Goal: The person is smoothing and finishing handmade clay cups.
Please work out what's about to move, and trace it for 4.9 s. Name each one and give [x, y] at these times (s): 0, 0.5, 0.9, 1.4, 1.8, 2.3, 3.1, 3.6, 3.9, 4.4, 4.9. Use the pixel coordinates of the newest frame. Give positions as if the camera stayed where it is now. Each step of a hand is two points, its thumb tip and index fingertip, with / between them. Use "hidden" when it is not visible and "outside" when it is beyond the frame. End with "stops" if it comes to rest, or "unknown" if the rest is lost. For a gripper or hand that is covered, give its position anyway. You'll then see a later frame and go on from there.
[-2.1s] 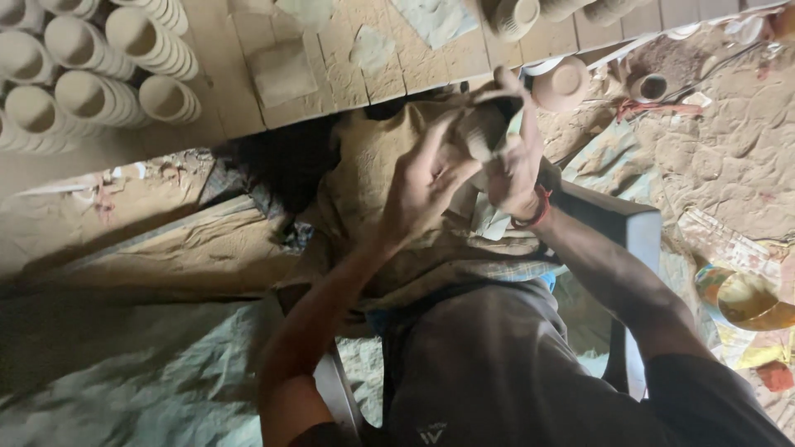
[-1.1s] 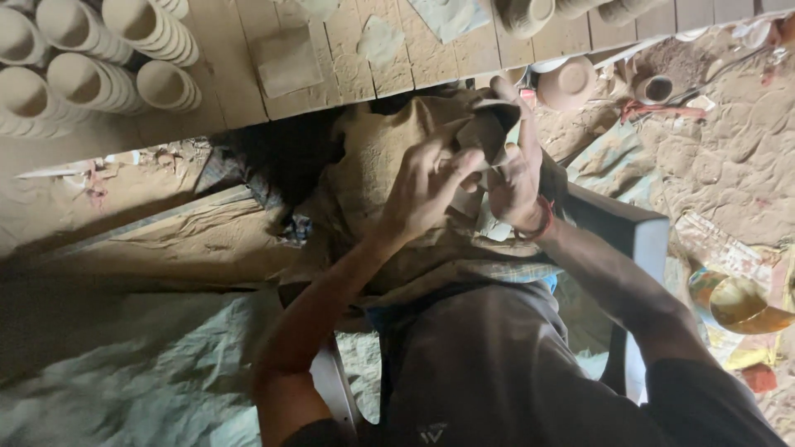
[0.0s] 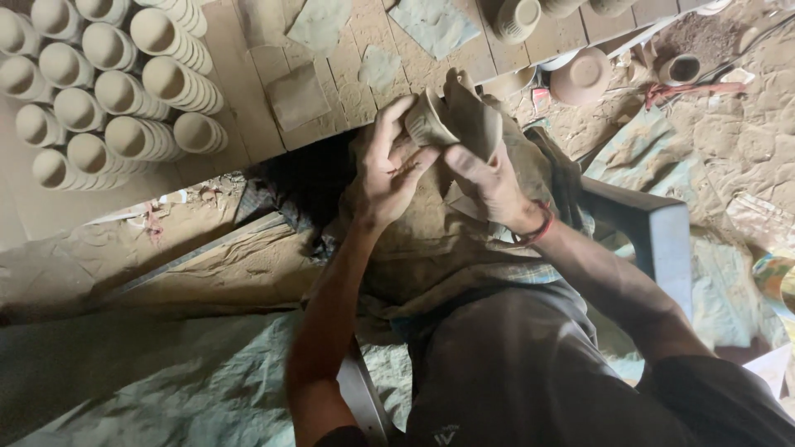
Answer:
small clay cup: [430, 122] [419, 133] [416, 146] [406, 147] [412, 150] [398, 150] [388, 150] [375, 154] [386, 158] [379, 155] [387, 145]
large gray sandpaper piece: [473, 117] [478, 127] [473, 121] [432, 139] [439, 125] [447, 120] [405, 130] [391, 187] [408, 106] [417, 179] [412, 117]
left hand: [434, 148]/[409, 96] [390, 151]/[411, 101] [371, 146]/[421, 122] [374, 139]/[406, 106] [376, 138]/[402, 112] [362, 135]/[396, 116] [356, 126]/[386, 126] [360, 126]/[389, 119] [354, 144]/[387, 127] [364, 143]/[374, 128] [378, 143]/[383, 136]
right hand: [460, 150]/[462, 88] [477, 146]/[476, 97] [469, 144]/[474, 74] [425, 161]/[404, 98] [436, 139]/[411, 105] [459, 149]/[436, 91] [375, 164]/[364, 116] [379, 196]/[365, 144] [426, 134]/[386, 97] [415, 196]/[397, 128] [410, 151]/[387, 82]

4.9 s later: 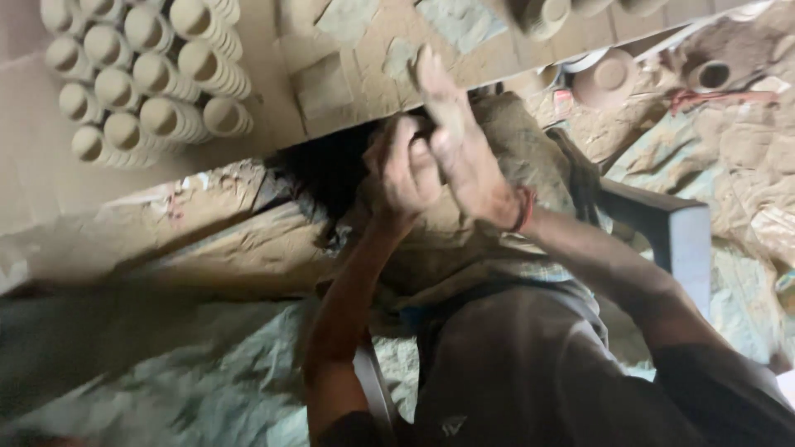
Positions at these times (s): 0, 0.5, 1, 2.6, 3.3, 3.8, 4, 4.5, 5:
small clay cup: [416, 139] [409, 144] [412, 140] [408, 137] [398, 146] [400, 138] [393, 127] [414, 133] [410, 136]
large gray sandpaper piece: [443, 112] [461, 100] [472, 115] [463, 122] [434, 180] [431, 179] [451, 163] [438, 163] [438, 166]
left hand: [409, 136]/[413, 130] [376, 114]/[414, 117] [373, 111]/[427, 117] [379, 108]/[410, 105] [375, 102]/[408, 111] [374, 100]/[403, 106] [359, 99]/[391, 95] [379, 100]/[406, 100] [376, 103]/[402, 101]
right hand: [440, 144]/[421, 77] [481, 122]/[452, 68] [493, 127]/[475, 98] [479, 169]/[443, 121] [444, 188]/[414, 151] [466, 136]/[419, 141] [453, 190]/[421, 159] [437, 202]/[402, 165] [431, 195]/[415, 167]

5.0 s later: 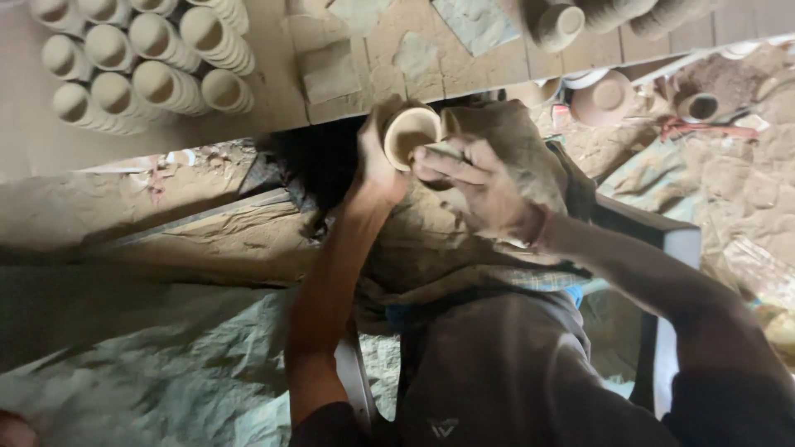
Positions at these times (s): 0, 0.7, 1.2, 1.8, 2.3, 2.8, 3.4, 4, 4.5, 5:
large gray sandpaper piece: [441, 168] [480, 106] [453, 148] [455, 120] [472, 98] [448, 139] [450, 169] [456, 132] [476, 129] [446, 127]
left hand: [380, 100]/[406, 101] [375, 97]/[417, 116] [378, 97]/[423, 117] [387, 98]/[421, 109] [377, 96]/[421, 106] [377, 92]/[412, 94] [376, 92]/[414, 102] [370, 95]/[399, 95] [368, 104]/[409, 103] [373, 101]/[418, 111]
right hand: [432, 196]/[418, 168] [461, 142]/[452, 104] [446, 169]/[428, 144] [447, 189]/[426, 136] [479, 177]/[445, 114] [456, 171]/[440, 144] [445, 191]/[423, 170] [443, 159]/[428, 133] [461, 146]/[455, 110] [428, 170]/[420, 132]

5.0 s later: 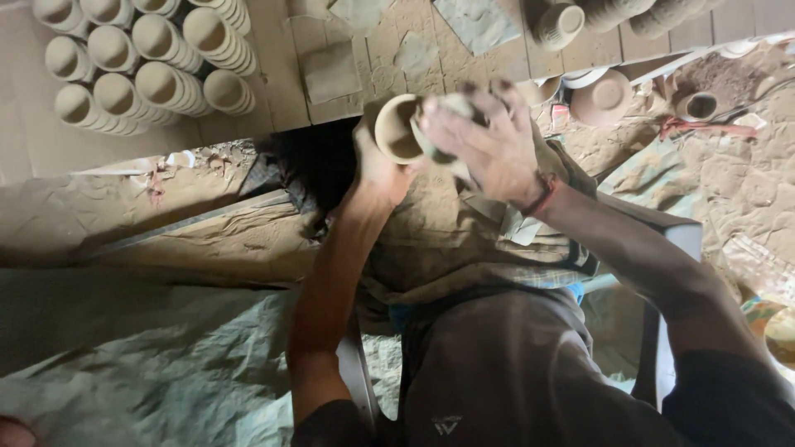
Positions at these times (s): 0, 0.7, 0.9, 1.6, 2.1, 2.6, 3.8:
small clay cup: [401, 128] [403, 122] [399, 119] [411, 117] [400, 132] [424, 127] [433, 127]
large gray sandpaper piece: [447, 124] [442, 111] [429, 146] [498, 114] [472, 127] [474, 134] [419, 221]
left hand: [374, 99]/[419, 109] [372, 103]/[409, 97] [367, 98]/[402, 98] [365, 98]/[395, 93] [374, 97]/[408, 106] [382, 112]/[426, 99] [394, 118]/[430, 91]
right hand: [429, 168]/[422, 130] [428, 164]/[413, 131] [431, 167]/[408, 142] [481, 127]/[481, 103] [499, 110]/[476, 102] [500, 116]/[476, 108] [422, 227]/[435, 176]

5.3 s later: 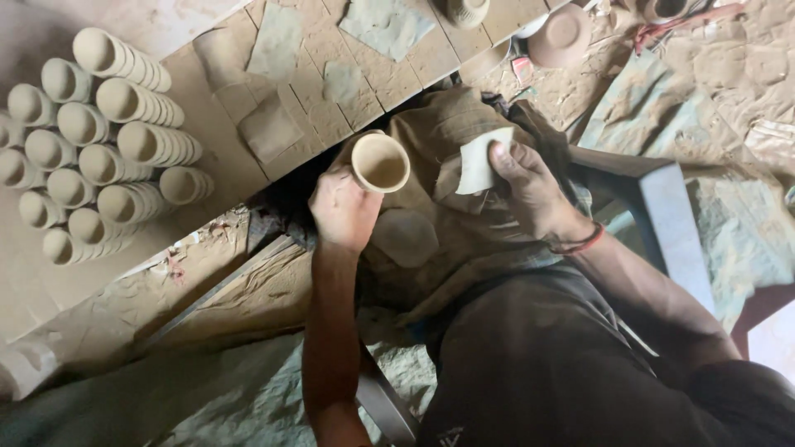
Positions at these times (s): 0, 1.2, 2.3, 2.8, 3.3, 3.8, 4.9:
small clay cup: [379, 161] [371, 179] [368, 178] [367, 173] [357, 177] [342, 178] [366, 167]
small pale sandpaper piece: [482, 160] [426, 155] hidden hidden [383, 189] hidden hidden
left hand: [338, 168]/[368, 134] [339, 157]/[362, 151] [349, 154]/[374, 160] [353, 150]/[377, 154] [331, 149]/[352, 150] [317, 165]/[342, 150] [344, 142]/[369, 145]
right hand: [499, 149]/[475, 158] [454, 143]/[424, 135] [382, 220]/[387, 215] [386, 213]/[378, 204] [400, 199]/[377, 175] [381, 188]/[386, 211] [413, 170]/[396, 170]

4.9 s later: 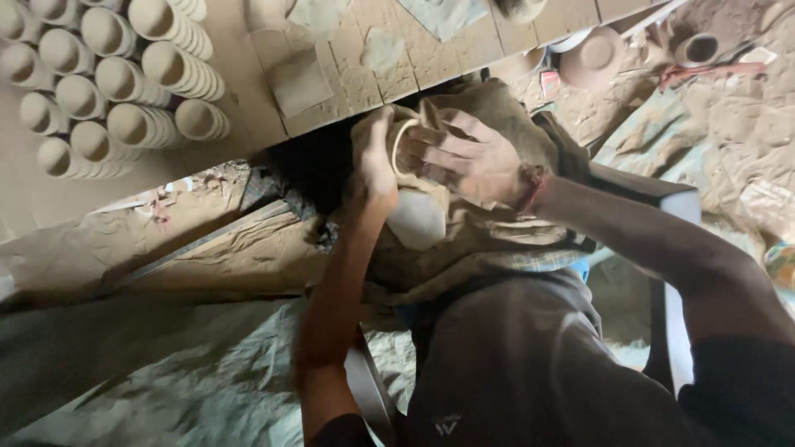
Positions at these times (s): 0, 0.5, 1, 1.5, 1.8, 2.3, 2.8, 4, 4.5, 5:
small clay cup: [405, 145] [398, 154] [405, 148] [409, 144] [414, 152] [412, 151] [389, 149] [413, 148] [412, 156] [410, 154]
small pale sandpaper piece: hidden [439, 150] hidden hidden hidden hidden [461, 142] hidden [449, 166] [447, 160]
left hand: [390, 115]/[413, 124] [377, 116]/[403, 120] [382, 118]/[412, 126] [398, 125]/[416, 115] [416, 133]/[422, 122] [400, 119]/[421, 130] [374, 115]/[400, 121] [388, 117]/[413, 120] [419, 155]/[424, 140] [417, 150]/[424, 130]
right hand: [457, 154]/[440, 151] [465, 155]/[465, 173] [423, 193]/[409, 182] [428, 176]/[418, 164] [425, 193]/[425, 193] [434, 188]/[419, 179] [478, 141]/[453, 136] [441, 192]/[408, 169] [439, 168]/[419, 178] [428, 176]/[421, 187]

